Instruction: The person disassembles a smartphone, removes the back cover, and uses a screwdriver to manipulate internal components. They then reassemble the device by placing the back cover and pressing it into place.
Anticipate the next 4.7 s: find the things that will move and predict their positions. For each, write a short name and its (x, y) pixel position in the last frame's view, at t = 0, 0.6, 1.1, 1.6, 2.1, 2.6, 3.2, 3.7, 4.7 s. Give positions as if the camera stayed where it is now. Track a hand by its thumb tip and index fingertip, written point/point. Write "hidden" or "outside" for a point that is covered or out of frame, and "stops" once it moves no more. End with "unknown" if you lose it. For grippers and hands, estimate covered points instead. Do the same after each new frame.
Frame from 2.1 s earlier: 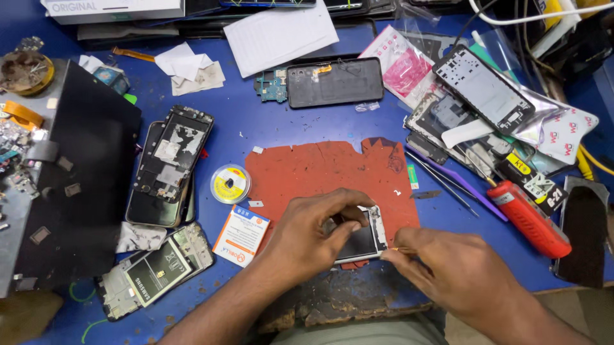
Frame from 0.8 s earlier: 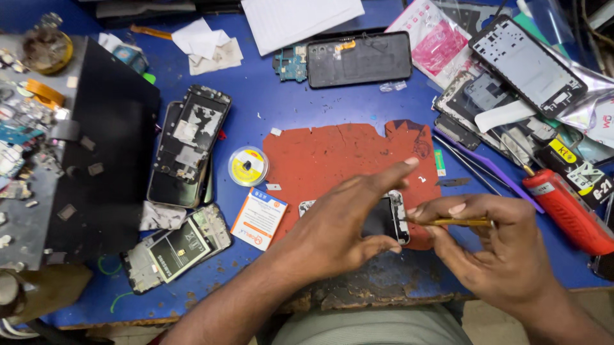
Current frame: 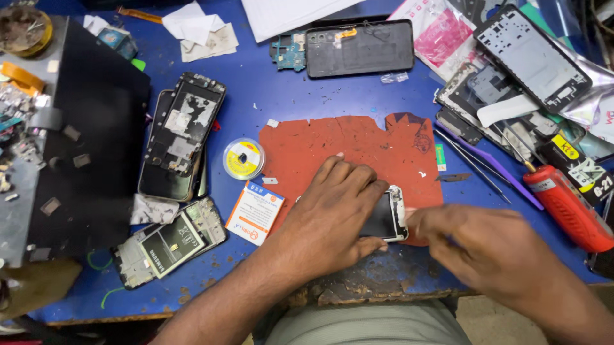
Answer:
gold screwdriver: (420, 217) (414, 215) (423, 216) (432, 217) hidden hidden hidden hidden (332, 77)
left hand: (381, 251)/(383, 186) (381, 249)/(384, 185) (382, 248)/(383, 186) (381, 249)/(383, 187) (382, 251)/(383, 188) (384, 255)/(384, 189) (383, 254)/(383, 189) (318, 186)/(322, 151) (264, 137)/(269, 127)
right hand: (421, 237)/(430, 215) (417, 227)/(427, 212) (425, 231)/(428, 207) (421, 231)/(426, 206) outside outside outside unknown

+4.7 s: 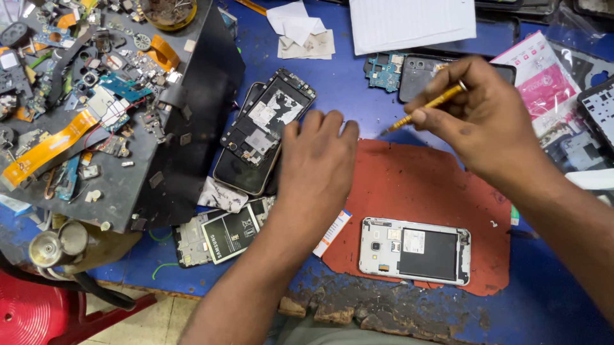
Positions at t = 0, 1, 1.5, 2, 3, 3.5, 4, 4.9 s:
gold screwdriver: (425, 107) (432, 116) (565, 204) (493, 239) (522, 261) stops
small white connector cover: hidden hidden hidden hidden (423, 276) (426, 267) (412, 267) (390, 267)
left hand: (341, 150)/(347, 141) (289, 98)/(293, 83) (365, 151)/(374, 144) (391, 192)/(410, 186) (330, 259)/(331, 238) (373, 274)/(383, 243) (363, 265)/(373, 223) (363, 268)/(371, 225)
right hand: (421, 114)/(433, 93) (433, 130)/(458, 100) (566, 212)/(607, 187) (508, 265)/(501, 228) (432, 289)/(434, 275) (433, 280)/(427, 267) (397, 279)/(393, 265) (398, 293)/(389, 270)

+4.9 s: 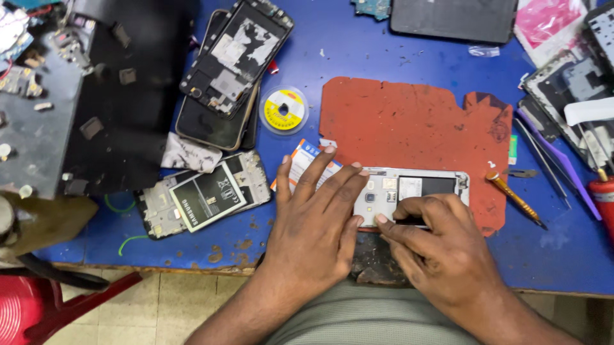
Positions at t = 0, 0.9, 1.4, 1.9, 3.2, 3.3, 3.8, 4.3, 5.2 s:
white-framed smartphone: (411, 197) (393, 209) (382, 187) (369, 191) (371, 199) (371, 198) (364, 199) (354, 220) (153, 281)
black Samsung back cover: hidden hidden hidden hidden outside outside outside (456, 139) (126, 161)
white and orange battery: (305, 166) (305, 166) (305, 166) (305, 166) (305, 166) (305, 166) (305, 166) (305, 166) (290, 184)
left hand: (354, 221)/(361, 175) (373, 253)/(353, 186) (360, 200)/(338, 134) (328, 189)/(319, 132) (323, 186)/(330, 138) (322, 186)/(329, 138) (313, 179)/(323, 130) (319, 171)/(361, 135) outside/(100, 183)
right hand: (391, 244)/(381, 221) (410, 247)/(415, 221) (428, 214)/(429, 186) (492, 3)/outside (425, 19)/outside (432, 14)/outside outside (491, 134)/(518, 97) (294, 209)/(284, 124)

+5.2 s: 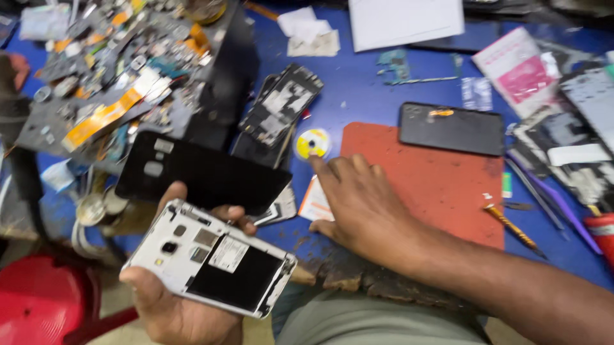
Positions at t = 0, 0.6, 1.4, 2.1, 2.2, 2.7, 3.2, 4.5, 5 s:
white-framed smartphone: (213, 261) (235, 245) (373, 210) (396, 232) (403, 239) (389, 214) (393, 209) (405, 229) (424, 225)
black Samsung back cover: (204, 175) (233, 165) (393, 140) (420, 163) (437, 175) (472, 183) (393, 205) (405, 232) (424, 225)
white and orange battery: (316, 201) (335, 203) (392, 226) (405, 249) (409, 258) (407, 225) hidden hidden hidden
left hand: (120, 278)/(181, 192) (160, 245)/(212, 175) (322, 175)/(366, 140) (345, 187)/(395, 159) (352, 190)/(407, 165) (329, 183)/(365, 141) (342, 191)/(376, 142) (384, 221)/(379, 214) (413, 237)/(406, 212)
right hand: (317, 230)/(314, 159) (344, 208)/(348, 184) (421, 262)/(411, 245) (445, 223)/(461, 191) (468, 201)/(476, 158) (501, 202)/(458, 166) (388, 254)/(376, 215) (437, 246)/(438, 224) (444, 214)/(437, 202)

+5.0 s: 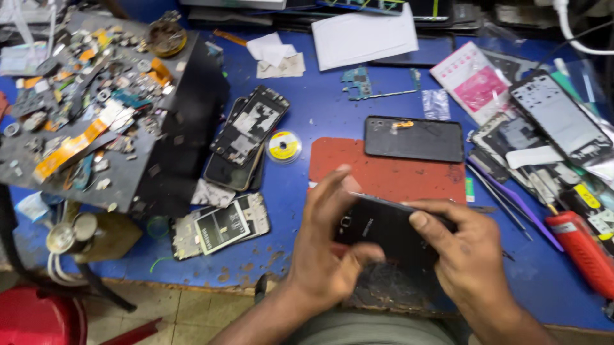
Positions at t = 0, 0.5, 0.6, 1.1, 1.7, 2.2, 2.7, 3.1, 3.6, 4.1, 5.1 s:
white-framed smartphone: (391, 233) (388, 243) (387, 242) (394, 239) (410, 228) (392, 247) (423, 255) (387, 226) (385, 240) (382, 248) (264, 62)
black Samsung back cover: (391, 233) (388, 240) (385, 238) (391, 233) (410, 231) (392, 245) (426, 254) hidden hidden hidden hidden
left hand: (377, 246)/(369, 222) (368, 248)/(365, 239) (363, 244)/(364, 235) (378, 247)/(375, 233) (366, 235)/(370, 219) (382, 249)/(402, 234) (398, 257)/(416, 235) (360, 221)/(358, 207) (374, 229)/(376, 218) (341, 198)/(359, 203) (315, 251)/(322, 218)
right hand: (413, 221)/(407, 210) (421, 252)/(393, 229) (410, 267)/(396, 239) (410, 252)/(403, 239) (444, 231)/(449, 221) (416, 260)/(425, 246) (446, 253)/(453, 251) (425, 233)/(446, 193) (384, 262)/(388, 213) (421, 275)/(397, 255) (322, 43)/(288, 35)

